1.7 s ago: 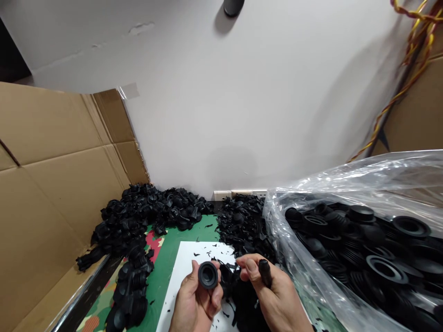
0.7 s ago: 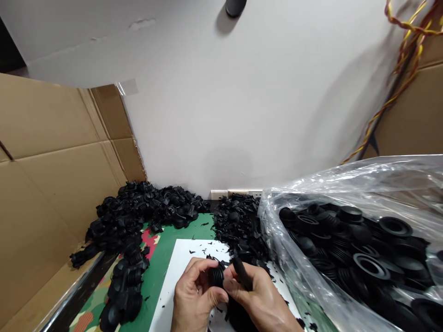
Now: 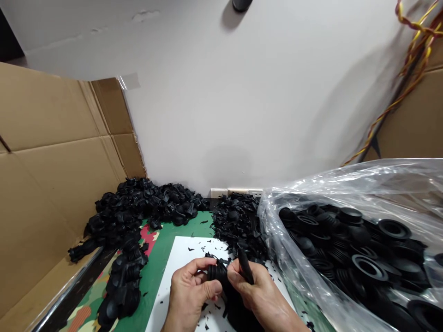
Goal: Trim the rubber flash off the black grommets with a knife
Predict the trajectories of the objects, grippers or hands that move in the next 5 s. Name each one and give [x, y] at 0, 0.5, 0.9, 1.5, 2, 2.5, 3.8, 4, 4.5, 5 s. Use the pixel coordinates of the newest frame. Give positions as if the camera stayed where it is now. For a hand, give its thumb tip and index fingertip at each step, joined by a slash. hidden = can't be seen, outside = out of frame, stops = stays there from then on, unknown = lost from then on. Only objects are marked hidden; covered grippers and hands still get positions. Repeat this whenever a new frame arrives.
black-handled trimming knife: [245, 266] [242, 267] [252, 264] [261, 275] [255, 276] [251, 279] [262, 267] [257, 278] [254, 289] [275, 261]
black ribbed rubber grommet: [216, 273] [214, 276] [212, 277] [213, 282] [213, 284] [211, 286] [208, 283] [209, 283] [209, 286] [211, 283]
left hand: [223, 282]/[216, 263] [222, 278]/[216, 270] [219, 280]/[214, 273] [221, 284]/[217, 282] [226, 286]/[218, 286] [229, 284]/[219, 289] [218, 283]/[214, 287] [224, 282]/[213, 291] [229, 281]/[211, 294] [216, 283]/[212, 288]
right hand: [226, 269]/[233, 280] [224, 271]/[232, 284] [233, 259]/[239, 275] [234, 273]/[232, 270] [228, 279]/[227, 275] [225, 283]/[223, 283] [240, 268]/[234, 266] [232, 285]/[227, 276] [225, 293]/[222, 285] [249, 256]/[246, 256]

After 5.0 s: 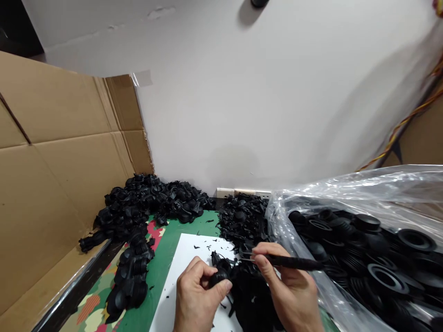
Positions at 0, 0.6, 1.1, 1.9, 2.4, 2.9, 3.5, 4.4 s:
black-handled trimming knife: [286, 262] [253, 258] [241, 261] [245, 258] [247, 260] [226, 269] [259, 250] [251, 256]
black ribbed rubber grommet: [217, 279] [221, 270] [225, 275] [225, 273] [225, 274] [224, 288] [225, 269] [232, 272]
left hand: [223, 280]/[218, 284] [225, 277]/[221, 272] [229, 283]/[228, 269] [227, 280]/[227, 269] [224, 280]/[227, 276] [218, 284]/[230, 282] [227, 275]/[217, 262] [234, 283]/[229, 266]
right hand: [258, 255]/[255, 255] [238, 260]/[235, 266] [229, 265]/[225, 273] [229, 263]/[233, 279] [230, 264]/[231, 273] [234, 278]/[228, 283] [252, 249]/[258, 269] [234, 262]/[243, 276]

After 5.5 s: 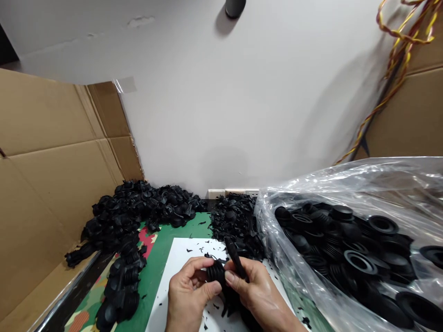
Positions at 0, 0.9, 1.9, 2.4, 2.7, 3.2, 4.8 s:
black-handled trimming knife: [236, 260] [235, 260] [254, 254] [257, 269] [252, 270] [250, 277] [323, 210]
black ribbed rubber grommet: [216, 273] [215, 276] [208, 279] [209, 280] [209, 282] [209, 284] hidden
left hand: [221, 283]/[213, 263] [217, 277]/[214, 269] [211, 280]/[213, 274] [212, 282]/[216, 277] [215, 283]/[219, 282] [217, 286]/[220, 283] [207, 259]/[199, 248]
right hand: [219, 273]/[224, 279] [218, 269]/[226, 283] [242, 254]/[232, 253] [230, 272]/[229, 270] [225, 274]/[225, 272] [226, 278]/[224, 285] [303, 205]/[299, 223]

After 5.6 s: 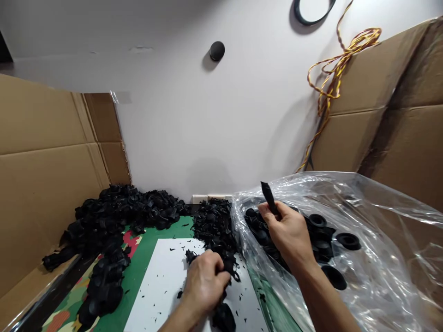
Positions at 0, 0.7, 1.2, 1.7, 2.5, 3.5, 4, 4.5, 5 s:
black-handled trimming knife: [271, 202] [208, 237] [226, 233] [227, 238] [208, 254] [222, 254] [234, 239] [228, 241] [211, 251]
black ribbed rubber grommet: hidden hidden [204, 278] [197, 270] [198, 261] [189, 259] [193, 262] [189, 256] [191, 255]
cluster of untrimmed black grommets: hidden [195, 277] [189, 270] [181, 265] [193, 242] stops
left hand: [226, 275]/[223, 273] [189, 241]/[193, 242] [190, 259]/[188, 252] [181, 242]/[179, 251] [176, 240]/[173, 244] [188, 248]/[188, 263] [190, 251]/[190, 269] [185, 246]/[189, 258] [187, 249]/[185, 254]
right hand: [260, 203]/[259, 212] [200, 245]/[201, 247] [216, 235]/[213, 239] [213, 237]/[213, 250] [206, 269]/[207, 272] [203, 253]/[204, 250] [218, 237]/[218, 242] [211, 243]/[211, 254] [206, 250]/[200, 256]

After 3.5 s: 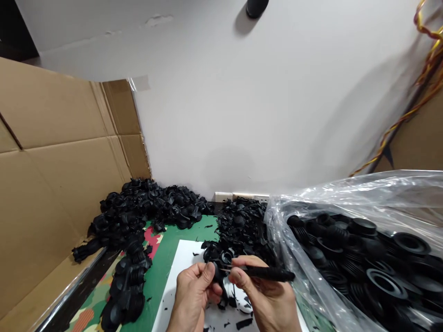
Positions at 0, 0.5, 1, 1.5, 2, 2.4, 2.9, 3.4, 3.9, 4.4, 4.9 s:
black-handled trimming knife: [263, 273] [277, 254] [271, 258] [246, 267] [232, 282] [235, 292] [247, 275] [231, 291] [258, 249] [256, 270] [259, 276]
black ribbed rubber grommet: [218, 274] [223, 279] [217, 268] [218, 266] [222, 269] [218, 280] [212, 268] [212, 271] [224, 275] [217, 270] [223, 276]
left hand: [217, 261]/[217, 277] [220, 264]/[220, 285] [212, 256]/[217, 270] [214, 258]/[211, 262] [219, 261]/[209, 271] [218, 264]/[211, 261] [207, 255]/[204, 262] [215, 261]/[206, 258] [216, 261]/[219, 263] [211, 256]/[216, 258] [230, 288]/[215, 256]
right hand: [236, 269]/[235, 262] [255, 249]/[253, 254] [248, 258]/[246, 270] [239, 265]/[232, 270] [246, 281]/[234, 286] [235, 290]/[234, 300] [235, 268]/[240, 283] [230, 282]/[220, 284] [255, 254]/[253, 258] [252, 271]/[239, 258] [241, 265]/[232, 263]

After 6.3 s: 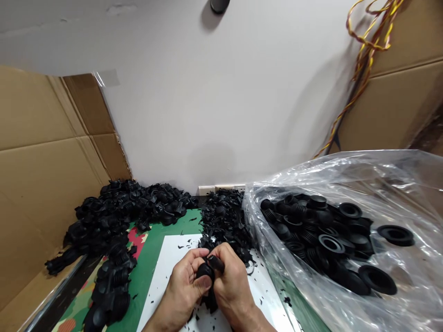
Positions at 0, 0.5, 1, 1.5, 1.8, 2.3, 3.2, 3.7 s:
black-handled trimming knife: [216, 264] [242, 245] [223, 291] [212, 303] [251, 242] [238, 270] [210, 298] [227, 295]
black ribbed rubber grommet: [205, 274] [203, 268] [199, 267] [200, 274] [206, 277] [202, 271] [203, 276] [202, 272]
left hand: [217, 279]/[213, 257] [211, 277]/[207, 258] [206, 272]/[207, 250] [209, 281]/[211, 258] [212, 280]/[210, 264] [202, 269]/[204, 260] [207, 270]/[207, 266] [202, 265]/[202, 260]
right hand: [218, 259]/[215, 265] [229, 237]/[224, 239] [214, 266]/[204, 265] [219, 272]/[212, 283] [242, 235]/[240, 240] [228, 250]/[219, 252] [219, 262]/[212, 272] [215, 264]/[207, 267]

